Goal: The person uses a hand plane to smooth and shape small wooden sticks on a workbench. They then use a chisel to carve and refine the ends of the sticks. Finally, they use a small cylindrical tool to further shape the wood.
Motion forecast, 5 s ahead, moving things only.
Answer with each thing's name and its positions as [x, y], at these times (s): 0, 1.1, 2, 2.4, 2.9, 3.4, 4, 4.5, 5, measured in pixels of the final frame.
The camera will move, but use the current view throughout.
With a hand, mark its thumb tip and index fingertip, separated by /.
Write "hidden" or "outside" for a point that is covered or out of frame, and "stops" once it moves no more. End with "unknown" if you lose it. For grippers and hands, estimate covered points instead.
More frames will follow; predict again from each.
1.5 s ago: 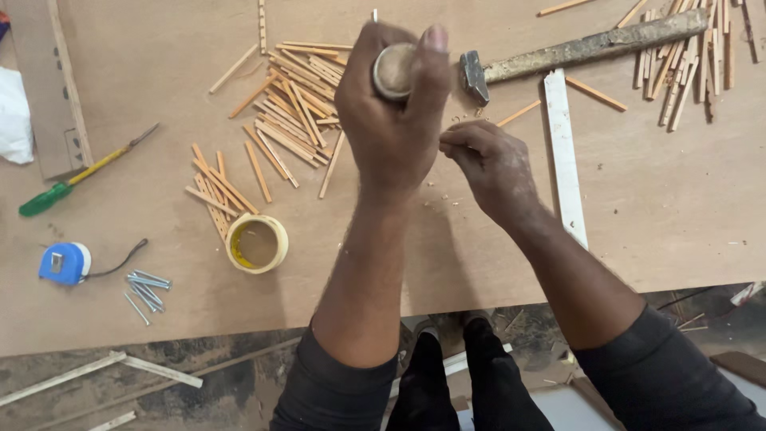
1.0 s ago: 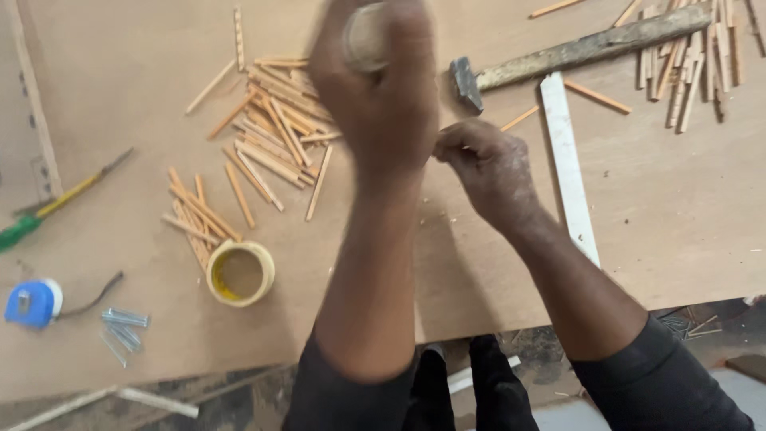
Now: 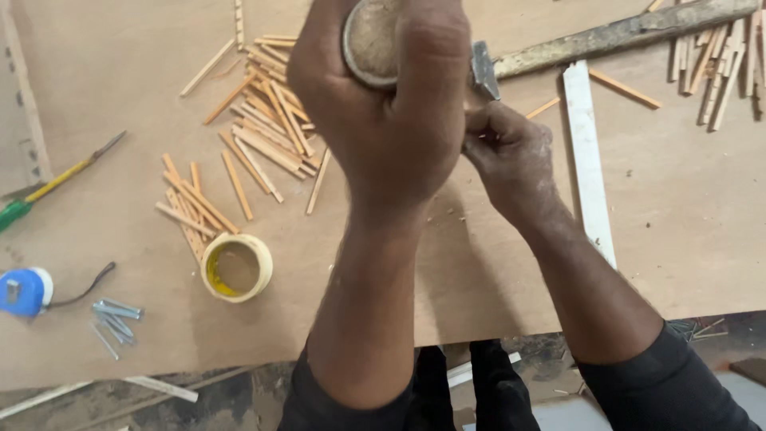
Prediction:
wooden-handled chisel with metal ring: [381, 42] [377, 61] [501, 144] [479, 190] [448, 188] [499, 264] [401, 258] [409, 256] [414, 240]
thin notched brown wooden stick: hidden [496, 130] [573, 137] [611, 140] [662, 129] stops
thin orange wooden stick: [536, 111] [536, 111] [536, 111] [536, 111] [536, 111] [480, 113] [498, 105] [498, 133] [496, 171]
left hand: [433, 28]/[434, 63] [413, 30]/[414, 75] [564, 111]/[552, 133] [532, 154]/[520, 173] [493, 168]/[483, 192] [556, 270]/[527, 263] [442, 244]/[434, 249] [449, 238]/[437, 242] [459, 219]/[449, 231]
right hand: [459, 131]/[464, 128] [537, 119]/[538, 115] [532, 173]/[532, 167] [688, 160]/[692, 156] [577, 124]/[572, 106] [440, 128]/[436, 119] [503, 133]/[496, 116] [496, 127]/[493, 118] [512, 192]/[510, 184]

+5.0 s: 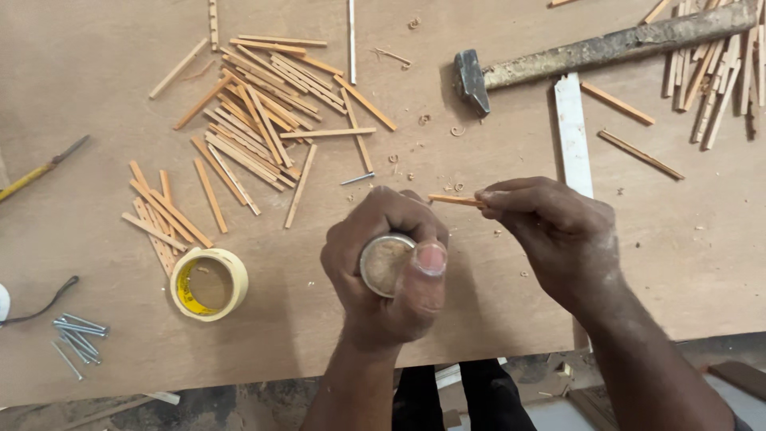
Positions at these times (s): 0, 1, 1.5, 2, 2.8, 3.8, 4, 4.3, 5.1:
wooden-handled chisel with metal ring: [390, 263] [426, 241] [478, 227] [489, 128] [549, 139] [513, 221] [653, 230] [554, 147] [443, 177]
left hand: [437, 244]/[428, 253] [526, 155]/[514, 162] [534, 161]/[522, 167] [533, 140]/[521, 148] [536, 155]/[523, 162] [563, 141]/[550, 152] [564, 147]/[550, 157] [552, 162]/[540, 170] [506, 112]/[504, 130]
right hand: [496, 209]/[495, 201] [487, 209]/[491, 195] [489, 201]/[493, 188] [490, 205]/[495, 195] [491, 208]/[497, 198] [483, 202]/[491, 192] [486, 202]/[493, 193] [492, 191]/[498, 184] [506, 181]/[513, 181]

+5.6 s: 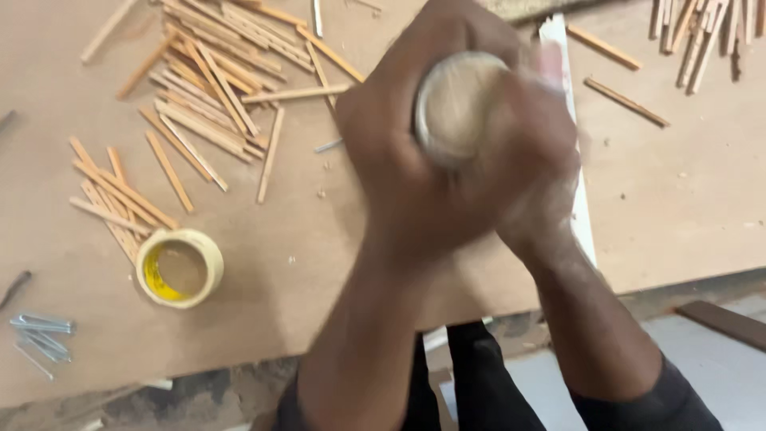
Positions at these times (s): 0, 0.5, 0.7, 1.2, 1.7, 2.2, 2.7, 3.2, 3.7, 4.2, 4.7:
wooden-handled chisel with metal ring: [461, 108] [476, 111] [459, 102] [522, 173] [567, 107] [526, 114] [452, 111] [492, 110] [527, 124] [472, 112] [489, 84]
left hand: [559, 81]/[537, 63] [548, 91]/[535, 105] [521, 75]/[508, 103] [596, 85]/[578, 92] [630, 111]/[608, 85] [587, 94]/[565, 102] [523, 69]/[511, 98] [590, 94]/[561, 1] [609, 117]/[575, 123] [532, 89]/[514, 125] [592, 83]/[567, 41]
right hand: [491, 146]/[506, 121] [495, 132]/[509, 114] [495, 146]/[501, 140] [517, 146]/[520, 133] [496, 149]/[500, 133] [508, 139]/[518, 126] [501, 156]/[507, 149] [502, 148]/[507, 141] [501, 151]/[504, 143] [500, 147]/[508, 147] [501, 142]/[513, 144]

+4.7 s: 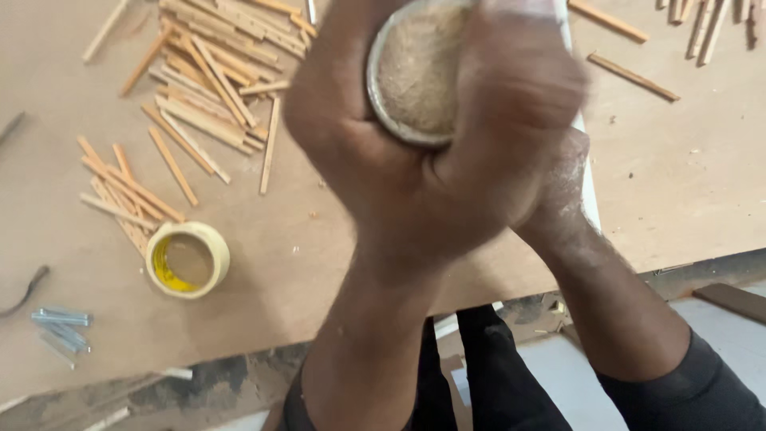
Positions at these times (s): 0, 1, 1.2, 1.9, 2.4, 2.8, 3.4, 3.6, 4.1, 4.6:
wooden-handled chisel with metal ring: [425, 72] [404, 89] [410, 88] [425, 110] [419, 88] [403, 112] [282, 262] [300, 289] [347, 290] [426, 255]
thin orange wooden stick: hidden hidden [506, 127] [501, 122] [497, 118] [502, 119] [479, 183] [465, 201] [507, 150] [489, 119]
left hand: [534, 62]/[510, 13] [454, 52]/[450, 95] [463, 47]/[454, 101] [529, 52]/[501, 32] [490, 18]/[478, 68] [477, 73]/[471, 108] [313, 212]/[316, 243] [325, 256]/[331, 274] [397, 265]/[383, 278] [498, 206]/[472, 229]
right hand: [478, 124]/[491, 125] [469, 126]/[479, 118] [467, 128]/[480, 129] [465, 110]/[470, 91] [457, 114]/[471, 122] [459, 107]/[478, 120] [526, 216]/[530, 203] [505, 190]/[510, 182] [524, 119]/[534, 84] [515, 112]/[513, 99]

